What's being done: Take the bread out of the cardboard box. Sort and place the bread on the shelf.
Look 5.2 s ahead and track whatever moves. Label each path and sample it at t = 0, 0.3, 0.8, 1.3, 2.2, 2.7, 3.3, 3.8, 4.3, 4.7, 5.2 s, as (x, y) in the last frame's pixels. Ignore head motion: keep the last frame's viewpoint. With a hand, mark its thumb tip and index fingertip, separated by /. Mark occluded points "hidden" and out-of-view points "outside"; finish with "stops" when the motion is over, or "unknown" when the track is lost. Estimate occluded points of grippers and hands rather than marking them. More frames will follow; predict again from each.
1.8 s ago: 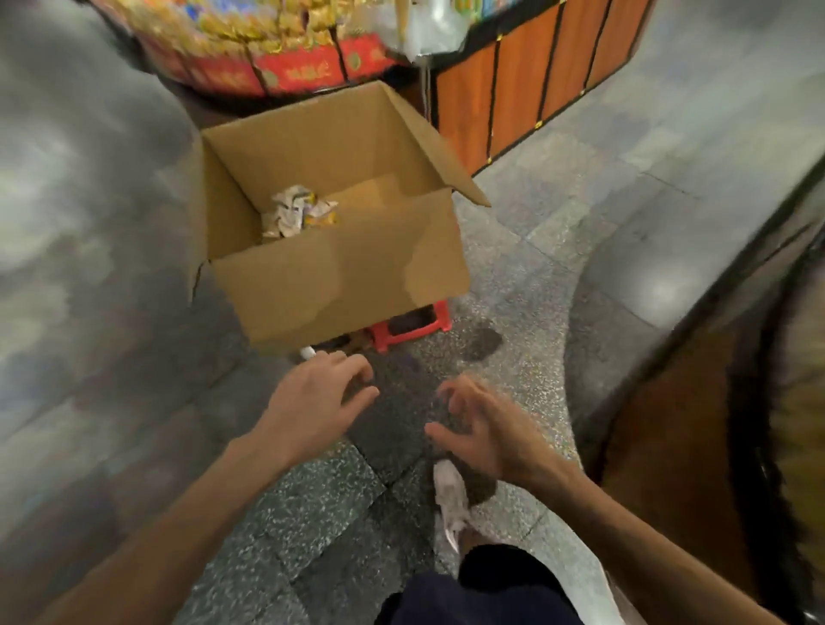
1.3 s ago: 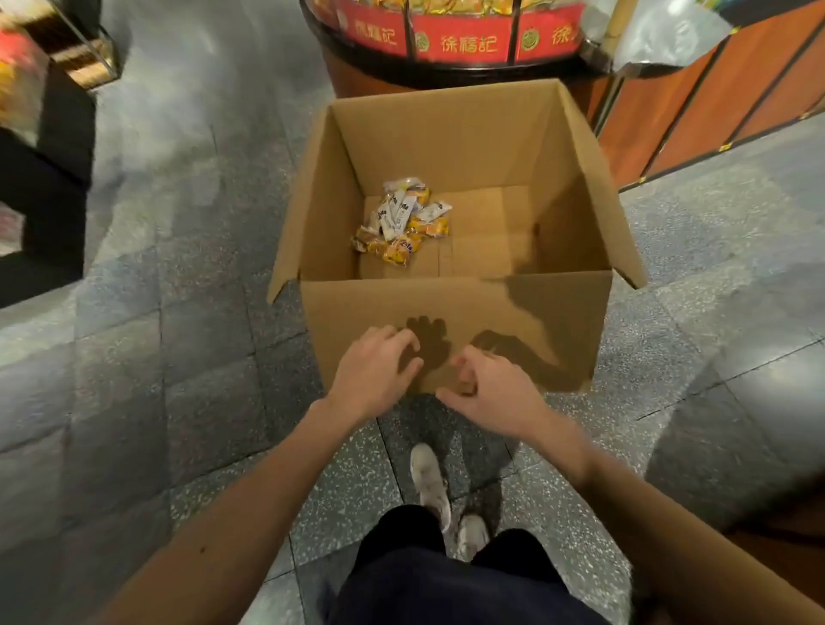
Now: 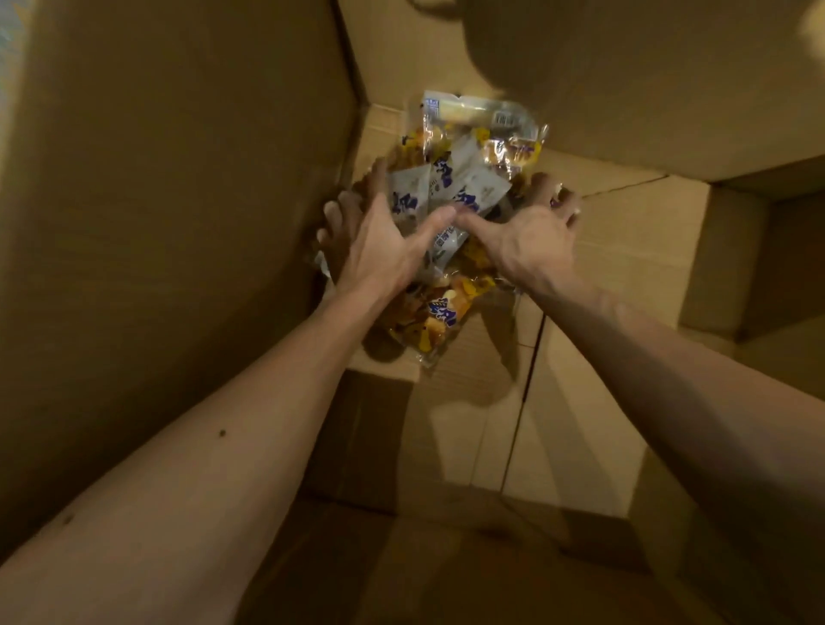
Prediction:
bunch of white bread packets: (445, 200) (449, 222) (532, 297) outside hidden hidden hidden hidden hidden hidden hidden
left hand: (452, 208)/(384, 159) (452, 231)/(432, 192) (427, 261)/(422, 259) (453, 603)/(467, 538) unknown
right hand: (448, 208)/(531, 199) (463, 219)/(513, 194) (523, 291)/(547, 273) (563, 573)/(582, 485) unknown

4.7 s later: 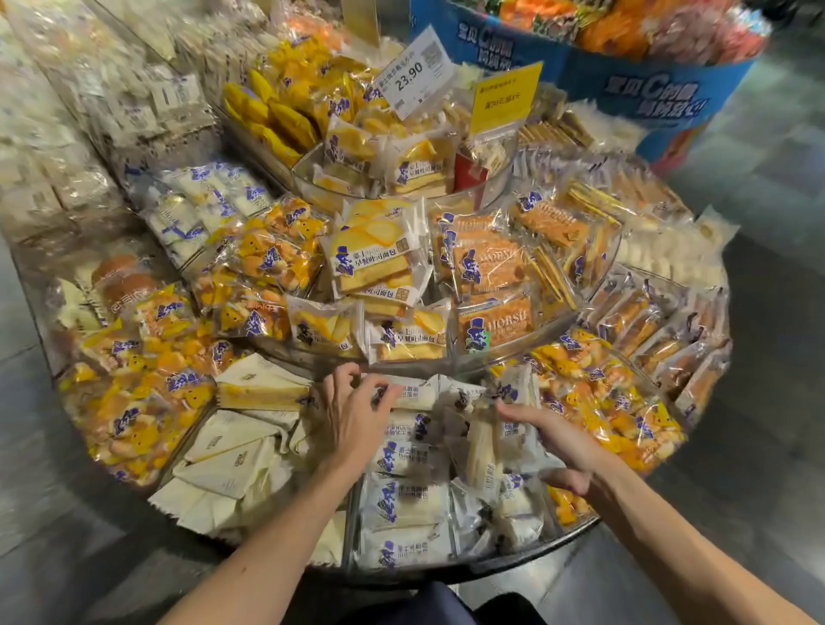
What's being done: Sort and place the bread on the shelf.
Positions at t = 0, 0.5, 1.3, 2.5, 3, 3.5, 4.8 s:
bunch of white bread packets: (505, 436) (502, 438) (559, 431) (559, 451) (483, 443) (505, 448) (567, 436)
left hand: (396, 389)/(387, 391) (425, 399)/(413, 376) (472, 403)/(472, 399) (458, 389)/(457, 389) (454, 455)/(449, 414) (384, 437)/(407, 407) (485, 423)/(476, 411)
right hand: (494, 402)/(475, 406) (499, 408)/(477, 406) (536, 405)/(522, 403) (536, 425)/(528, 425) (462, 439)/(449, 431) (475, 428)/(473, 423) (557, 424)/(554, 409)

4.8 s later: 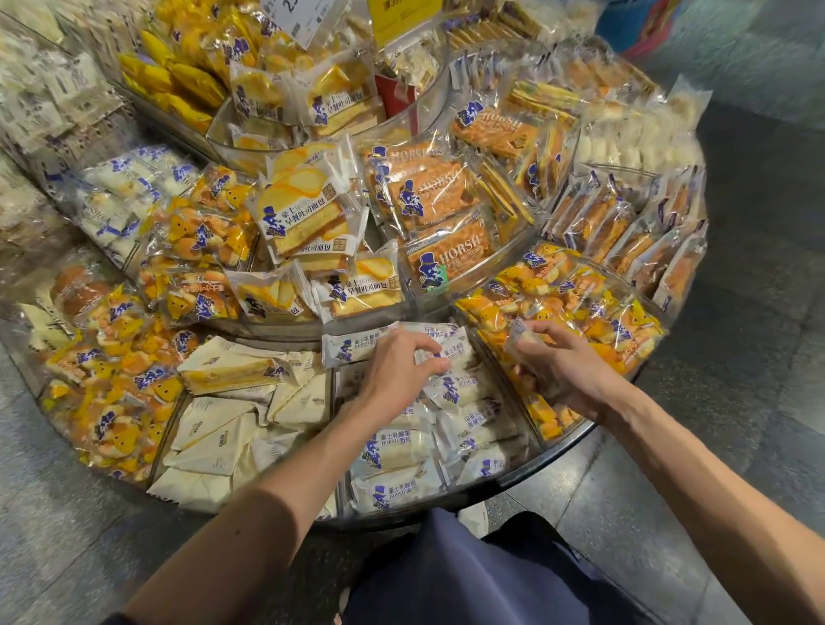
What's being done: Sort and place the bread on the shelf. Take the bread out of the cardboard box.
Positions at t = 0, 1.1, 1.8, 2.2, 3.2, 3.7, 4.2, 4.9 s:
bunch of white bread packets: (531, 354) (421, 430) (370, 397) (383, 411) (371, 429) stops
left hand: (449, 358)/(440, 348) (399, 397)/(407, 386) (357, 418)/(348, 414) (365, 420)/(366, 404) outside outside outside outside
right hand: (518, 344)/(516, 331) (401, 417)/(409, 397) (395, 398)/(393, 384) (408, 401)/(406, 398) outside outside outside outside

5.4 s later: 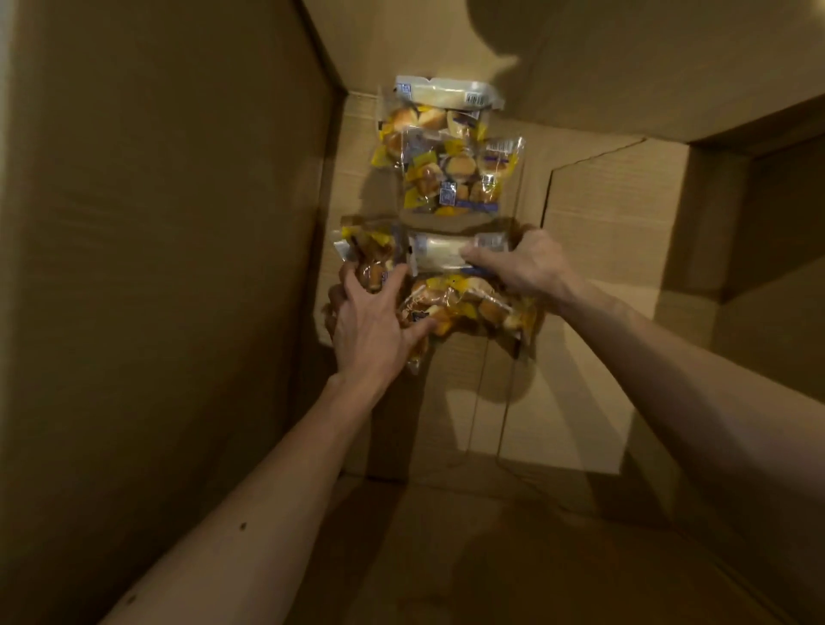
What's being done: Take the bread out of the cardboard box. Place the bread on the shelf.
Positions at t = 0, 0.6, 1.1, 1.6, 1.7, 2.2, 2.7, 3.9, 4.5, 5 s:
yellow bag of mini buns: (367, 258) (385, 320) (378, 354) hidden hidden hidden hidden outside outside outside
yellow bag of mini buns: (423, 312) (428, 377) (445, 539) hidden hidden hidden hidden hidden hidden hidden
yellow bag of mini buns: (490, 309) (496, 394) (570, 488) hidden hidden hidden hidden hidden hidden hidden
white bread packet: (454, 253) (519, 339) outside hidden hidden hidden hidden hidden hidden hidden
left hand: (438, 318)/(404, 263) (422, 374)/(405, 353) (461, 522)/(418, 441) unknown
right hand: (461, 252)/(493, 262) (514, 342)/(490, 352) (744, 509)/(608, 442) unknown

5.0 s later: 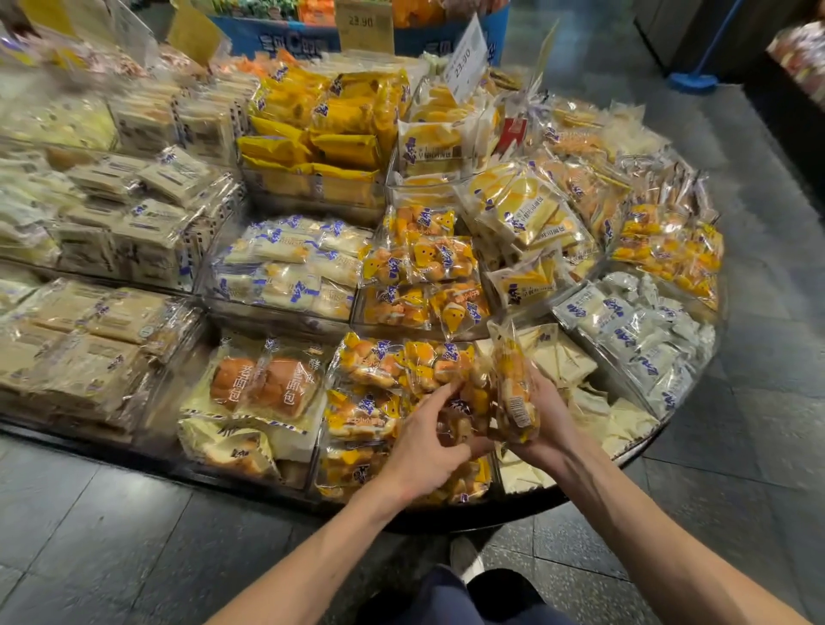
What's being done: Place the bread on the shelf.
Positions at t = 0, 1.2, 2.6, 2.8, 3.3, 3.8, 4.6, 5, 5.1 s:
yellow bag of mini buns: (467, 410) (440, 403) (436, 412) stops
yellow bag of mini buns: (513, 389) (518, 407) (386, 400) (380, 399) (371, 401) (356, 415) stops
white bread packet: hidden (543, 387) (433, 383) (434, 389) (440, 404) (545, 433) (757, 382) (689, 346) (679, 356)
left hand: (490, 436)/(458, 376) (436, 439)/(449, 402) (367, 407)/(352, 378) (372, 413)/(347, 385) (367, 407)/(350, 387) (532, 400)/(530, 383) (743, 376)/(742, 357) (682, 356)/(676, 345) (672, 364)/(669, 355)
right hand: (514, 353)/(469, 366) (550, 379)/(514, 386) (438, 391)/(425, 395) (436, 396)/(425, 399) (441, 416)/(432, 417) (532, 490)/(547, 406) (759, 390)/(770, 368) (697, 341)/(704, 335) (686, 346)/(689, 345)

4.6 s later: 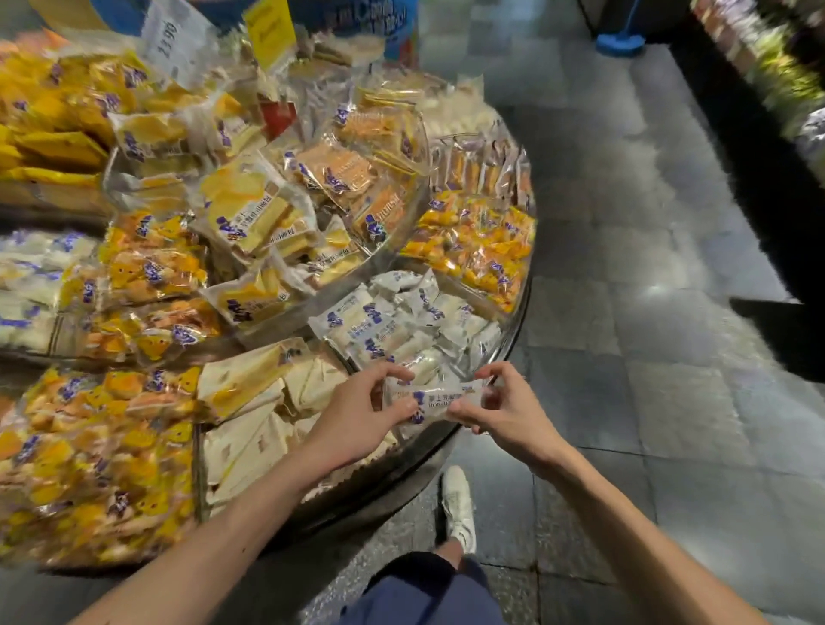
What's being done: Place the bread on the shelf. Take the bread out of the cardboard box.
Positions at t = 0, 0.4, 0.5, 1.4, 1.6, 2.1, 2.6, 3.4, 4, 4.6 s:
white bread packet: (434, 402) (422, 370) (418, 381) (398, 371) stops
left hand: (417, 398)/(416, 376) (415, 366)/(410, 355) (409, 375)/(405, 366) (405, 381)/(396, 399) (407, 423)/(400, 465) outside unknown
right hand: (447, 409)/(471, 380) (441, 347)/(451, 339) (435, 352)/(444, 350) (459, 368)/(461, 359) (488, 428)/(500, 409) outside unknown

